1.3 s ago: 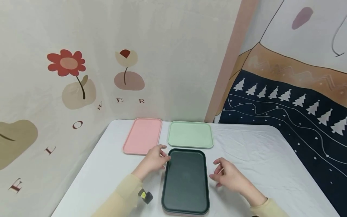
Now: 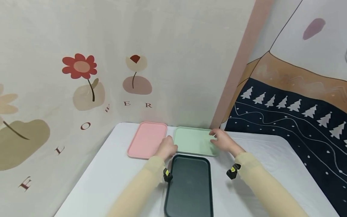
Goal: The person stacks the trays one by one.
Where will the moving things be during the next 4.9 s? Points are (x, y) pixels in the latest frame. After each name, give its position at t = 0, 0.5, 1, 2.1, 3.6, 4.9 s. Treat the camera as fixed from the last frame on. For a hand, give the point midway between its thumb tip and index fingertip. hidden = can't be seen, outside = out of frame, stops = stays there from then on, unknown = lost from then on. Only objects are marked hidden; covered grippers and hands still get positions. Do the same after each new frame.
light green tray: (195, 141) (195, 140) (195, 140) (196, 135) (198, 152) (192, 165)
left hand: (168, 145) (168, 146) (168, 145) (168, 136) (168, 138) (168, 140)
right hand: (205, 138) (202, 155) (204, 154) (202, 150) (212, 146) (207, 169)

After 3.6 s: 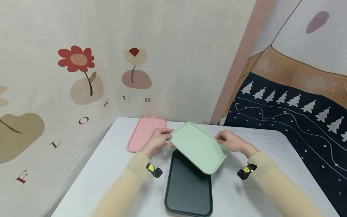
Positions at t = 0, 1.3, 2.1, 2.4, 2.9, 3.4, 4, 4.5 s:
light green tray: (198, 148) (192, 160) (191, 174) (190, 178) (190, 179) (191, 181) stops
left hand: (168, 134) (168, 135) (171, 146) (172, 148) (172, 149) (172, 150) stops
right hand: (212, 141) (207, 164) (206, 183) (205, 187) (206, 187) stops

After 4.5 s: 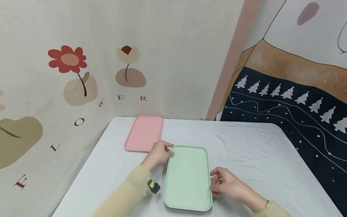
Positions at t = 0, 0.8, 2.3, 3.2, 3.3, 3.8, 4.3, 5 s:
light green tray: (188, 178) (186, 178) (191, 187) stops
left hand: (169, 150) (167, 149) (133, 135) (123, 130) (124, 129) (127, 128) stops
right hand: (205, 184) (205, 182) (189, 151) (161, 136) (160, 136) (156, 139) (154, 143) (155, 142)

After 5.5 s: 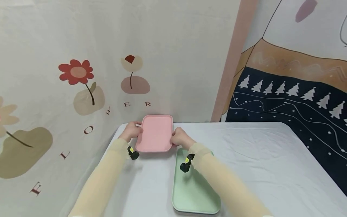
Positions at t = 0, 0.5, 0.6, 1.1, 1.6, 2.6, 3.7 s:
pink tray: (156, 133) (164, 133) (166, 133) (181, 139) (191, 149) (194, 171) (196, 178)
left hand: (137, 127) (144, 126) (147, 126) (160, 132) (168, 140) (172, 160) (172, 166)
right hand: (166, 142) (176, 141) (179, 141) (195, 148) (206, 158) (211, 182) (213, 189)

